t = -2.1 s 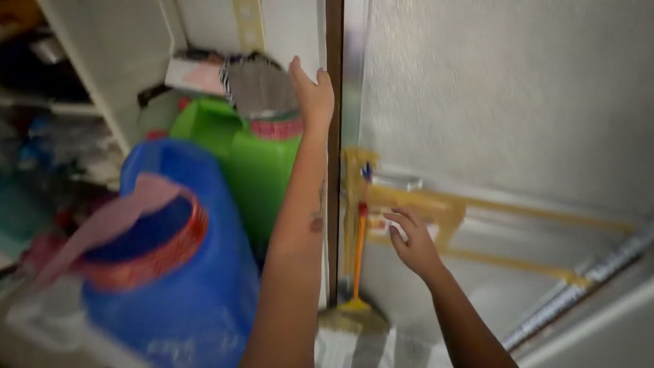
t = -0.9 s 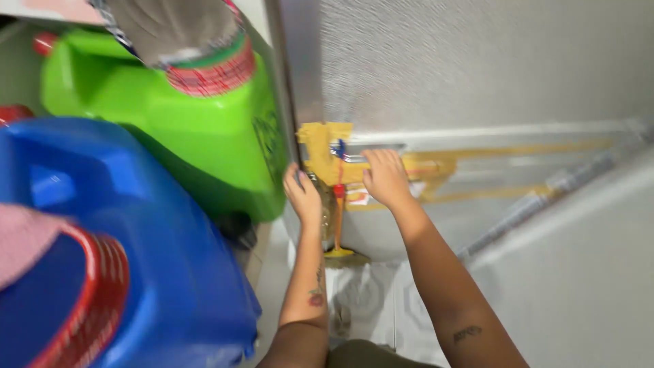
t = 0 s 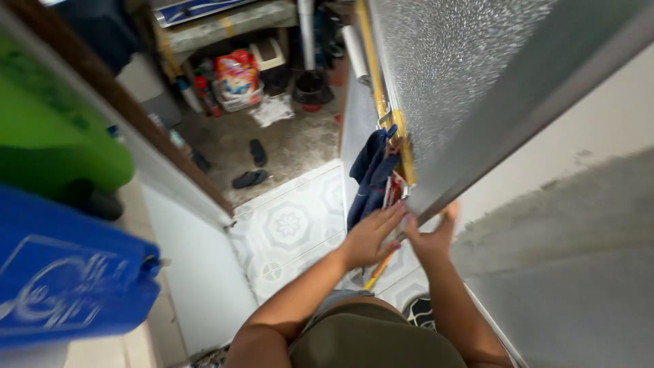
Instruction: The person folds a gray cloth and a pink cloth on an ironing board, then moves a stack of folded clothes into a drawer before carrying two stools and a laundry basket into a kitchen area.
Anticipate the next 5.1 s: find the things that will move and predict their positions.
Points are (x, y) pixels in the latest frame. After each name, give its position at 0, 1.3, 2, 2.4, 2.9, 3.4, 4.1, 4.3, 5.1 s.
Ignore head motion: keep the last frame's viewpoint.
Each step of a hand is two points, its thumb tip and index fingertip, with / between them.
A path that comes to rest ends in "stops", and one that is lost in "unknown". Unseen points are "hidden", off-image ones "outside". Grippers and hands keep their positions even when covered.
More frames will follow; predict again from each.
metal door with frosted panel: (409, 118) (428, 53) (426, 43) (425, 37) (429, 46) (509, 184) stops
left hand: (397, 242)/(399, 209) (363, 42)/(373, 30) (332, 38)/(337, 41) (334, 33)/(342, 34) (366, 62)/(368, 71) (349, 83)/(357, 86) (168, 92)/(172, 97) (162, 101)/(165, 107) (162, 101)/(161, 108)
right hand: (408, 216)/(443, 192) (402, 58)/(422, 43) (413, 59)/(429, 46) (415, 54)/(430, 38) (420, 59)/(434, 44) (372, 26)/(369, 17) (218, 33)/(221, 36) (198, 25)/(204, 29) (174, 91)/(172, 95)

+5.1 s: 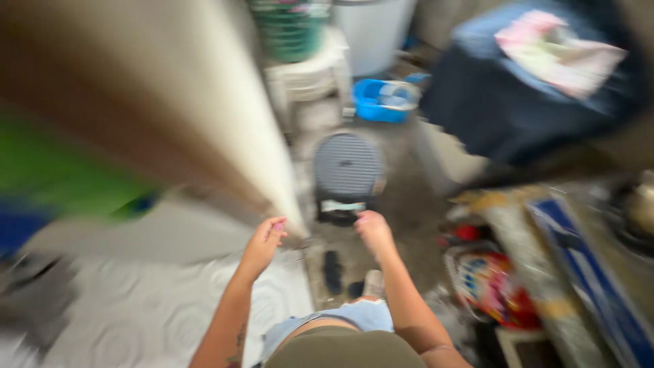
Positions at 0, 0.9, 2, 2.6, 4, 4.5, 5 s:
left hand: (278, 227)/(284, 221) outside outside outside outside outside outside
right hand: (360, 221)/(358, 218) (93, 366)/(97, 353) outside outside outside outside outside

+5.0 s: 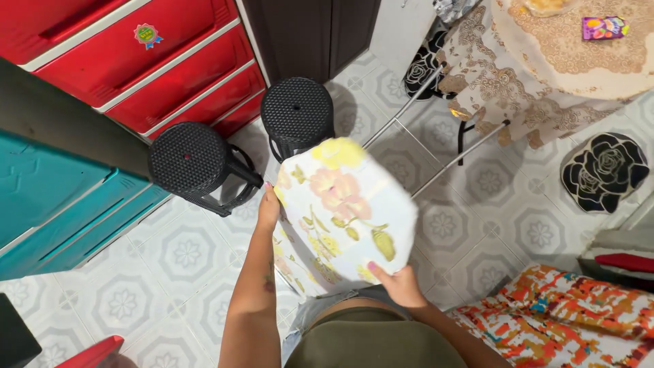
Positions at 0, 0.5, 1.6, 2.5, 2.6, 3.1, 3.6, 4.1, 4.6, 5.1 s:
floral ironing board: (332, 225) (327, 240) (284, 288) (275, 312) (277, 306) (326, 245) (322, 193) (305, 191) (335, 174) (256, 210)
left hand: (267, 183)/(281, 193) (291, 171)/(305, 192) (217, 236)/(243, 255) (191, 276)/(220, 292) (196, 265)/(225, 282) (263, 183)/(291, 191) (330, 275)/(331, 285) (325, 303)/(336, 307) (292, 297)/(310, 278) outside/(154, 363)
right hand: (373, 266)/(372, 258) (349, 285)/(351, 278) (319, 284)/(319, 279) (331, 273)/(328, 265) (328, 274)/(323, 265) (324, 292)/(324, 277) (336, 242)/(336, 229) (307, 219)/(306, 208) (352, 215)/(351, 195) (305, 224)/(299, 207)

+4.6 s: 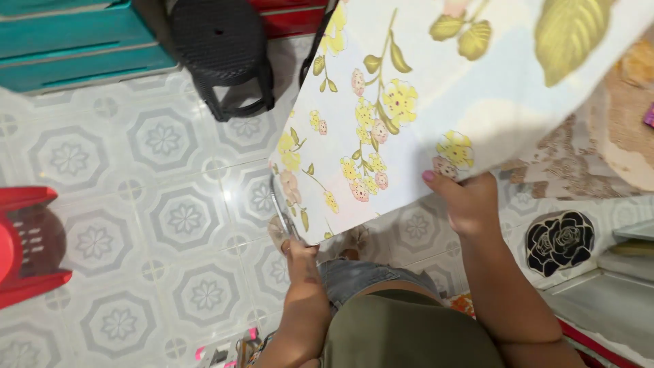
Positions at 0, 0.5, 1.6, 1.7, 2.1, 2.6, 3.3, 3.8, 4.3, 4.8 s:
floral ironing board: (393, 128) (282, 126) (277, 128) (290, 130) (364, 168) (361, 182) (373, 180) (402, 191) (404, 188) (368, 181)
left hand: (285, 229)/(307, 218) (107, 242)/(123, 233) (136, 221)/(149, 210) (141, 216)/(155, 206) (214, 204)/(221, 201) (226, 204)/(235, 199) (312, 210)/(294, 173) (354, 188)/(352, 181) (354, 180)/(352, 167) (191, 108)/(248, 97)
right hand: (431, 178)/(439, 157) (341, 165)/(341, 145) (395, 151)/(368, 133) (367, 160)/(346, 150) (312, 251)/(310, 248) (349, 120)/(357, 122) (433, 130)/(431, 140) (468, 147)/(460, 158) (469, 145)/(466, 157) (427, 135)/(416, 150)

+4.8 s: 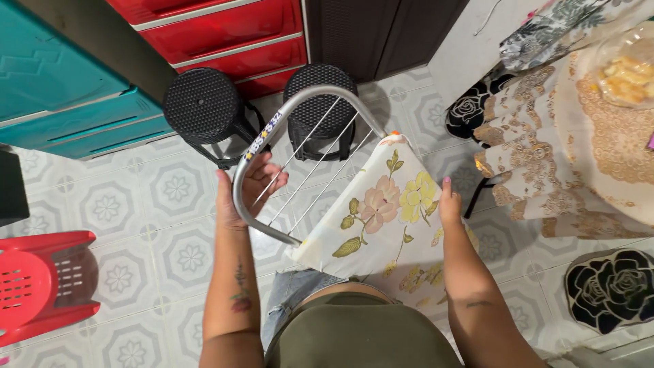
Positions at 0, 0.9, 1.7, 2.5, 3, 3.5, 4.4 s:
floral ironing board: (383, 225) (315, 195) (122, 174) (60, 22) outside outside outside
left hand: (216, 170)/(264, 156) (332, 246)/(328, 242) (13, 213)/(24, 210) outside outside outside outside
right hand: (447, 175)/(439, 190) (355, 187)/(351, 181) (155, 224)/(146, 235) (77, 74)/(62, 85) (64, 40)/(49, 44) (59, 3)/(50, 4) outside

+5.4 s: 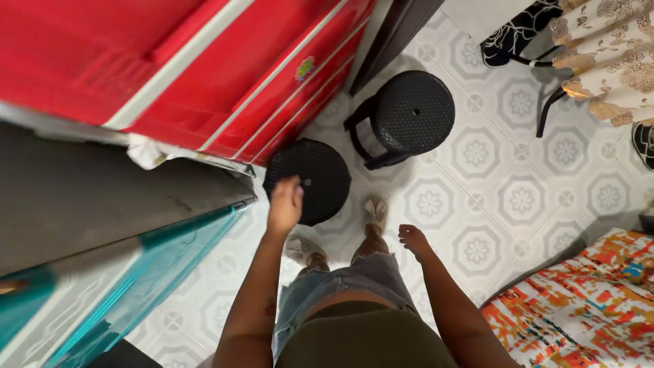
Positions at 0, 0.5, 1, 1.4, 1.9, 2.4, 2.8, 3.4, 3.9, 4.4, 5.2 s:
black plastic stool: (309, 182) (302, 186) (301, 189) (307, 187) (416, 196) (600, 203) outside outside outside outside outside
black plastic stool: (412, 113) (412, 113) (415, 118) (447, 153) (594, 241) outside outside outside outside outside outside
left hand: (299, 190)/(296, 179) (316, 187)/(303, 188) (306, 188)/(292, 196) (316, 182)/(312, 193) (430, 207)/(411, 201) (606, 211)/(585, 208) outside outside outside outside outside
right hand: (395, 226)/(393, 223) (419, 143)/(421, 138) (403, 139)/(414, 126) (435, 170)/(449, 165) (584, 240)/(583, 251) outside outside outside outside outside outside

